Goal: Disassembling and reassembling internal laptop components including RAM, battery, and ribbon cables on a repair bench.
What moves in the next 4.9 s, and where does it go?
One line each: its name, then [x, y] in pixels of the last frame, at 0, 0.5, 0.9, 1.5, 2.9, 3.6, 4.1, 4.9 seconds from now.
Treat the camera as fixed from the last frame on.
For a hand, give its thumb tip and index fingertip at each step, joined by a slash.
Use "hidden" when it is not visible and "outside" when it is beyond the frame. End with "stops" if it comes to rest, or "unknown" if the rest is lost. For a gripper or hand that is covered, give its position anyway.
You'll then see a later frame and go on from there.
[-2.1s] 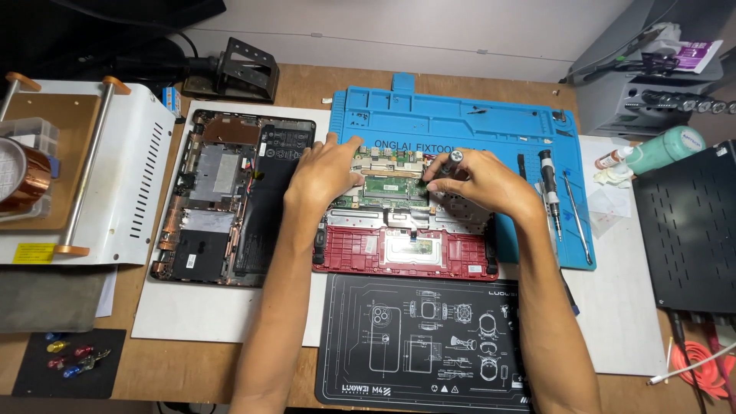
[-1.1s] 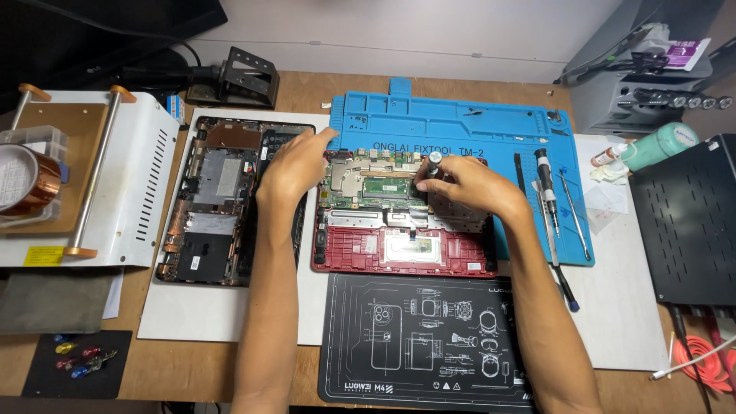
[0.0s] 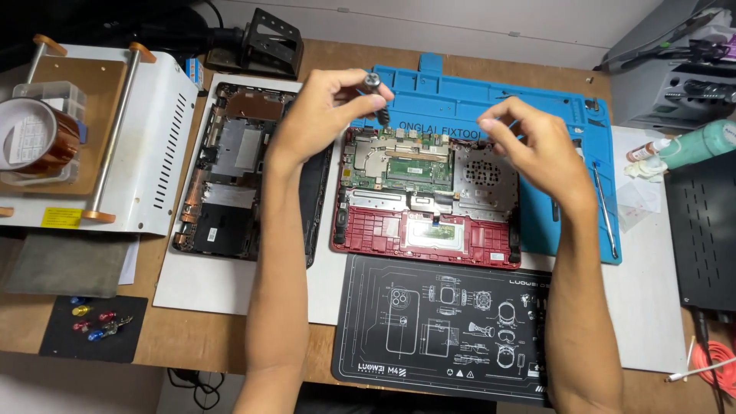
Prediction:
black precision screwdriver with silver cap: [378, 101] [339, 106] [343, 109] [342, 111] [345, 112] [351, 110] [348, 107] [339, 110]
left hand: [384, 100]/[393, 96] [347, 107]/[351, 103] [350, 110]/[355, 107] [351, 112]/[355, 108] [354, 124]/[364, 116] [358, 122]/[365, 113] [369, 126]/[356, 114] [360, 125]/[342, 78]
right hand: [485, 124]/[483, 129] [501, 124]/[502, 125] [503, 126]/[503, 125] [507, 127]/[506, 125] [512, 132]/[509, 124] [509, 134]/[506, 125] [514, 135]/[510, 124] [506, 140]/[499, 129]

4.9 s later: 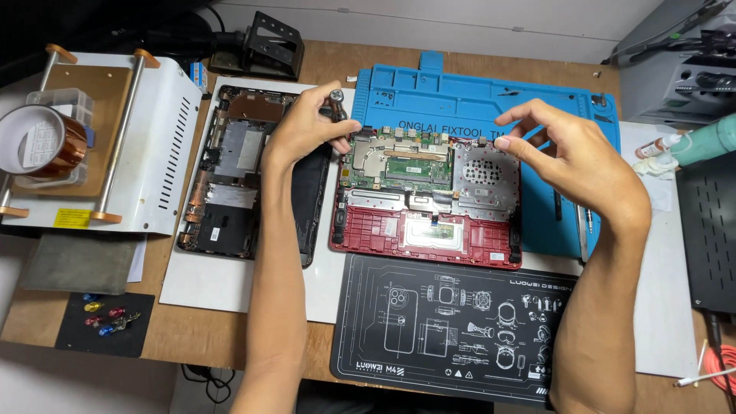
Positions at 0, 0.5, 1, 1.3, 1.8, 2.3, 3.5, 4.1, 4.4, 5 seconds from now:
left hand: [360, 127]/[343, 80] [353, 125]/[349, 116] [350, 118]/[364, 108] [363, 120]/[340, 107] [339, 80]/[352, 118] [344, 88]/[354, 121] [353, 84]/[352, 101] [353, 87]/[355, 105] [353, 89]/[348, 99] [347, 88]/[345, 98]
right hand: [504, 140]/[498, 129] [504, 144]/[499, 132] [504, 147]/[500, 132] [507, 147]/[501, 131] [511, 147]/[507, 132] [477, 156]/[477, 142] [481, 158]/[478, 142] stops

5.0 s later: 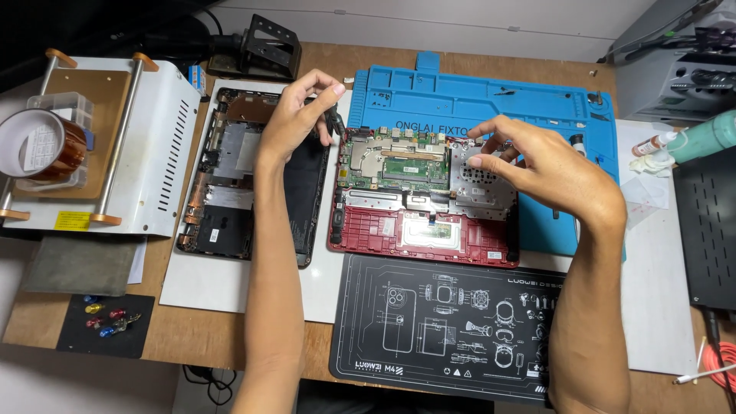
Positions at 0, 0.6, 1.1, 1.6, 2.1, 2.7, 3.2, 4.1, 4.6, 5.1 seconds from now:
black precision screwdriver with silver cap: [332, 116] [334, 117] [337, 119] [339, 126] [388, 113] [412, 119] [399, 112] [367, 101] [369, 103] [405, 120]
left hand: [342, 88]/[341, 99] [341, 89]/[351, 98] [347, 93]/[347, 103] [354, 100]/[353, 134] [383, 77]/[401, 119] [400, 70]/[419, 122] [382, 61]/[406, 114] [344, 49]/[372, 98] [352, 50]/[380, 97] [413, 81]/[425, 120]
right hand: [472, 162]/[471, 146] [473, 162]/[472, 144] [475, 161]/[474, 144] [477, 161]/[475, 143] [451, 177]/[453, 139] [453, 164]/[458, 148] [459, 152]/[461, 158] [440, 104]/[428, 99] [452, 115]/[449, 111] [420, 119]/[411, 111]

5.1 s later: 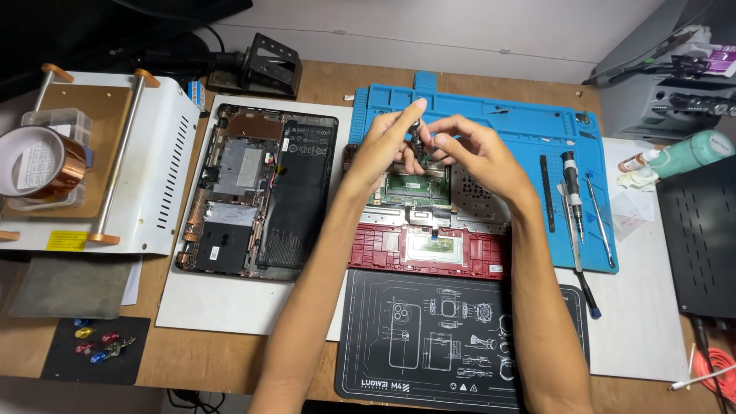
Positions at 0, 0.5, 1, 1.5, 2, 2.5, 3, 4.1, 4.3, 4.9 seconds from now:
black precision screwdriver with silver cap: [415, 138] [423, 134] [433, 133] [423, 151] [407, 171] [411, 185] [411, 184] [417, 185] [405, 179] [402, 184]
left hand: [425, 101]/[434, 138] [420, 98]/[438, 132] [438, 113]/[444, 112] [441, 124]/[448, 116] [412, 186]/[407, 183] [407, 197]/[402, 190] [401, 199]/[400, 189] [397, 190]/[402, 188] [395, 203]/[393, 186] [398, 221]/[391, 193]
right hand: [430, 138]/[419, 129] [426, 152]/[426, 123] [438, 143]/[438, 120] [510, 148]/[515, 130] [485, 167]/[485, 153] [470, 170]/[472, 157] [487, 166]/[491, 152] [443, 186]/[440, 165] [438, 190]/[430, 171] [446, 185]/[444, 181]

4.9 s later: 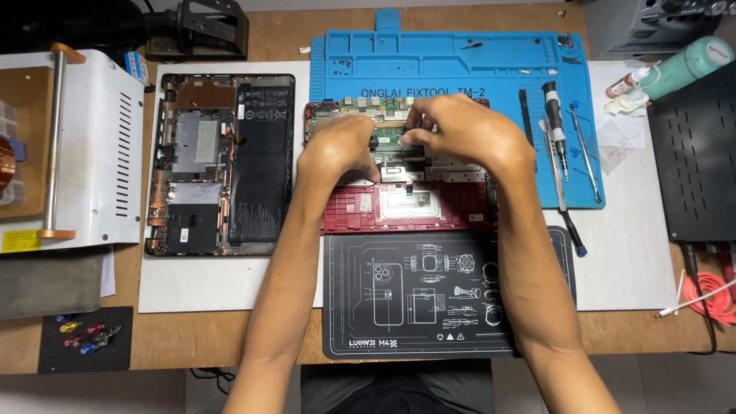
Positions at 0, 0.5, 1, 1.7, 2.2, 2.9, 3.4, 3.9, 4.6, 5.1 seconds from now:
black precision screwdriver with silver cap: [373, 141] [372, 139] [358, 126] [364, 126] stops
left hand: [372, 182]/[363, 153] [373, 180]/[361, 152] [365, 148]/[353, 135] [374, 147]/[350, 136] [374, 144]/[362, 132] [374, 143]/[361, 136] [374, 142]/[363, 135] [386, 147]/[363, 134] [384, 153]/[363, 137] [386, 153]/[364, 135]
right hand: [412, 137]/[411, 133] [415, 137]/[416, 133] [421, 133]/[420, 129] [464, 51]/[456, 53] [435, 180]/[431, 176] [415, 198]/[419, 194] stops

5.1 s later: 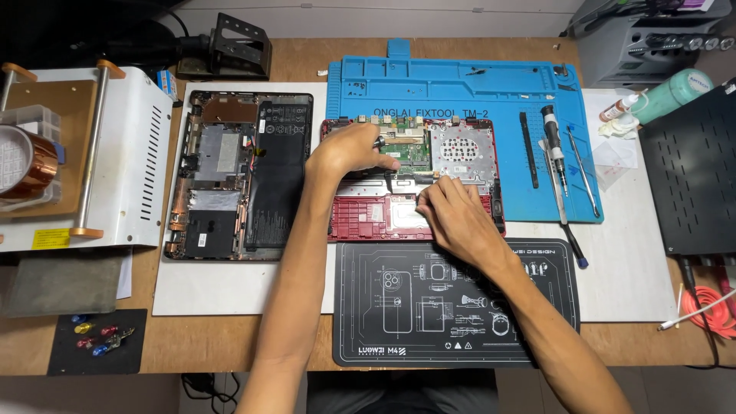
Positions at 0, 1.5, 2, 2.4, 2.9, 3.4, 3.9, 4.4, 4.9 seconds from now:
right hand: [423, 208]/[427, 206] [418, 202]/[415, 189] [418, 201]/[414, 186] [418, 201]/[413, 189] [420, 199]/[415, 194] [422, 197]/[417, 190] [424, 200]/[416, 195] [423, 203]/[417, 201] [425, 202]/[420, 203]

